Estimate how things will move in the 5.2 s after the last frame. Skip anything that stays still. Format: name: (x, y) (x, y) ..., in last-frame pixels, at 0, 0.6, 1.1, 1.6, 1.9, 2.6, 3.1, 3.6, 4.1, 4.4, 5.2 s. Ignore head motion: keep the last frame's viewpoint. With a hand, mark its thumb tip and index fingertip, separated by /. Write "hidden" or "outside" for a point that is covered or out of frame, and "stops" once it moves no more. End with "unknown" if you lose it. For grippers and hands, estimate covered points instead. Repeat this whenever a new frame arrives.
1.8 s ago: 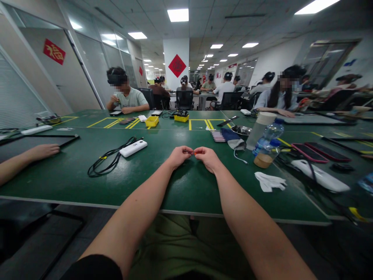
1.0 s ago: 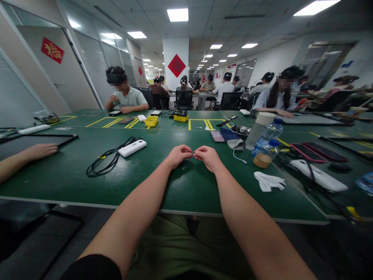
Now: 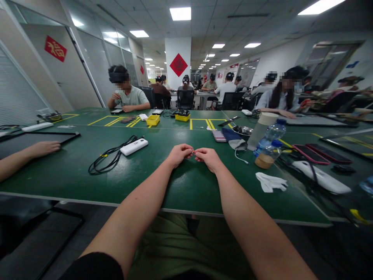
small electronic module with ribbon cable: (194, 152) (189, 151) (186, 149) (191, 153) (191, 154) (191, 158) (190, 162) (195, 161) (191, 157) (193, 156) (190, 154)
left hand: (193, 151)/(193, 150) (190, 149)/(192, 146) (191, 150)/(192, 151) (192, 155)/(190, 154) (168, 149)/(168, 150) (148, 143)/(153, 148) (192, 153)/(195, 149) (195, 165)/(195, 161) (189, 158)/(191, 155) (192, 158)/(193, 157) (190, 154)/(191, 152)
right hand: (195, 155)/(194, 153) (195, 156)/(193, 154) (195, 156)/(193, 154) (195, 156)/(193, 154) (195, 155)/(193, 154) (195, 156)/(193, 154) (198, 155)/(196, 153) (199, 164)/(196, 162) (195, 159)/(195, 159) (195, 157)/(194, 156) (194, 156)/(194, 154)

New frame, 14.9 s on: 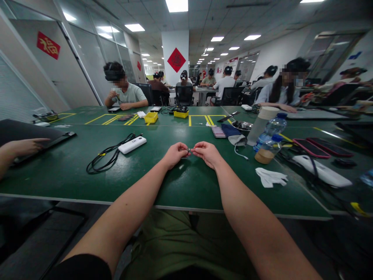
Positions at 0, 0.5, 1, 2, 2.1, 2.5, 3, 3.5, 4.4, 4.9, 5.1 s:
small electronic module with ribbon cable: (189, 150) (190, 150) (190, 151) (189, 150) (190, 150) (190, 149) (179, 153) (163, 153) (137, 151) (164, 154) (174, 155)
left hand: (189, 153)/(188, 150) (189, 153)/(188, 150) (188, 152)/(191, 150) (189, 152)/(191, 145) (190, 152)/(190, 145) (190, 149)/(192, 147) (181, 145)/(183, 147) (191, 155)/(188, 152) (128, 141)/(134, 144) (150, 142)/(150, 147) (175, 145)/(175, 148)
right hand: (194, 150)/(197, 147) (194, 151)/(195, 148) (191, 154)/(192, 151) (189, 156)/(187, 149) (188, 157)/(186, 151) (188, 156)/(187, 147) (191, 153)/(190, 147) (192, 153)/(190, 148) (192, 154)/(190, 152) (192, 153)/(190, 152) (194, 152)/(192, 150)

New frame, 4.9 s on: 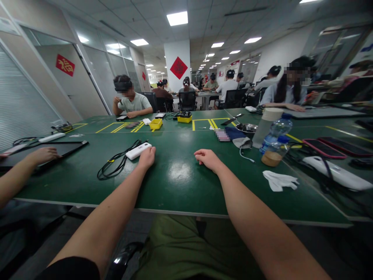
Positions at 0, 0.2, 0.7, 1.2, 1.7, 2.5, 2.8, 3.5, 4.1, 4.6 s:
small electronic module with ribbon cable: (169, 159) (179, 160) (204, 161) (198, 157) (197, 155) stops
left hand: (155, 148)/(155, 152) (180, 150)/(179, 152) (194, 159)/(196, 156) (198, 161)/(200, 157) (195, 159)/(195, 156) (194, 159)/(196, 155) (193, 157)/(194, 152) (193, 156)/(193, 151) (193, 155)/(194, 152) (191, 153)/(194, 152)
right hand: (196, 157)/(194, 156) (198, 156)/(196, 154) (210, 158)/(208, 157) (202, 158)/(200, 157) (197, 157)/(197, 155) (197, 156)/(198, 154) (198, 154)/(200, 153) (199, 153)/(201, 151) (196, 158)/(195, 154) (198, 152)/(198, 154)

